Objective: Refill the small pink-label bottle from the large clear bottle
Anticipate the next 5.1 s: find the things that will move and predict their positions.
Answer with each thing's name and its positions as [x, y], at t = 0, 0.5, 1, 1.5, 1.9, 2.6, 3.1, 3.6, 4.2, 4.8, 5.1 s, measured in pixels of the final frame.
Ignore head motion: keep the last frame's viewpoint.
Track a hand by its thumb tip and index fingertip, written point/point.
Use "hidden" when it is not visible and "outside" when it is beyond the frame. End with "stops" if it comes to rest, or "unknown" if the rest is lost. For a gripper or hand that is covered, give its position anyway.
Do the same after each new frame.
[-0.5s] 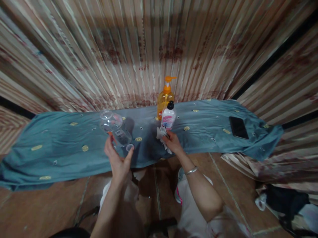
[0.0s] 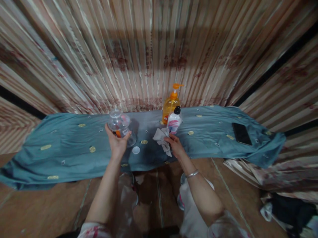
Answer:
large clear plastic bottle: [121, 127] [136, 139] [153, 153] [151, 158] [159, 153] [155, 151] [149, 145] [149, 147] [145, 144] [108, 134] [108, 134]
crumpled white tissue: [162, 139] [168, 133] [162, 134] [150, 136] [152, 141] [171, 139] [159, 138] [159, 141] [161, 153] [159, 144] [163, 148]
right hand: [164, 138]/[164, 135] [172, 135]/[172, 129] [165, 144]/[160, 132] [153, 151]/[146, 143] [153, 138]/[153, 141] [163, 133]/[160, 129] [158, 148]/[158, 136] [159, 149]/[158, 136] [158, 151]/[152, 146] [160, 151]/[158, 140] [134, 157]/[135, 144]

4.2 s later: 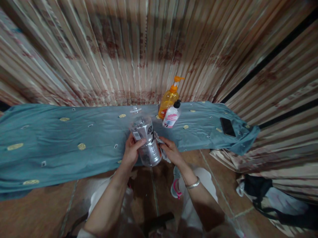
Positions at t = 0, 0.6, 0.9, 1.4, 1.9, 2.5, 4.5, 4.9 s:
large clear plastic bottle: [146, 138] [103, 128] [102, 129] [117, 128] [128, 130] [124, 131] [116, 119] [115, 120]
white bottle cap: [133, 145] [133, 145] [133, 145] [142, 119] [140, 116] [135, 118] [112, 105] [111, 105]
crumpled white tissue: [161, 147] [158, 138] [162, 142] [162, 142] [162, 142] [162, 142] [159, 139] [158, 139]
left hand: [146, 139]/[142, 133] [113, 133]/[99, 128] [115, 134]/[99, 129] [125, 136]/[107, 124] [131, 138]/[119, 124] [130, 139]/[118, 124] [126, 127]/[104, 118] unknown
right hand: [160, 145]/[153, 140] [159, 145]/[157, 134] [132, 152]/[133, 139] [139, 126]/[139, 117] [141, 122]/[134, 111] [131, 121]/[141, 119] [156, 147]/[161, 131] [164, 145]/[162, 135]

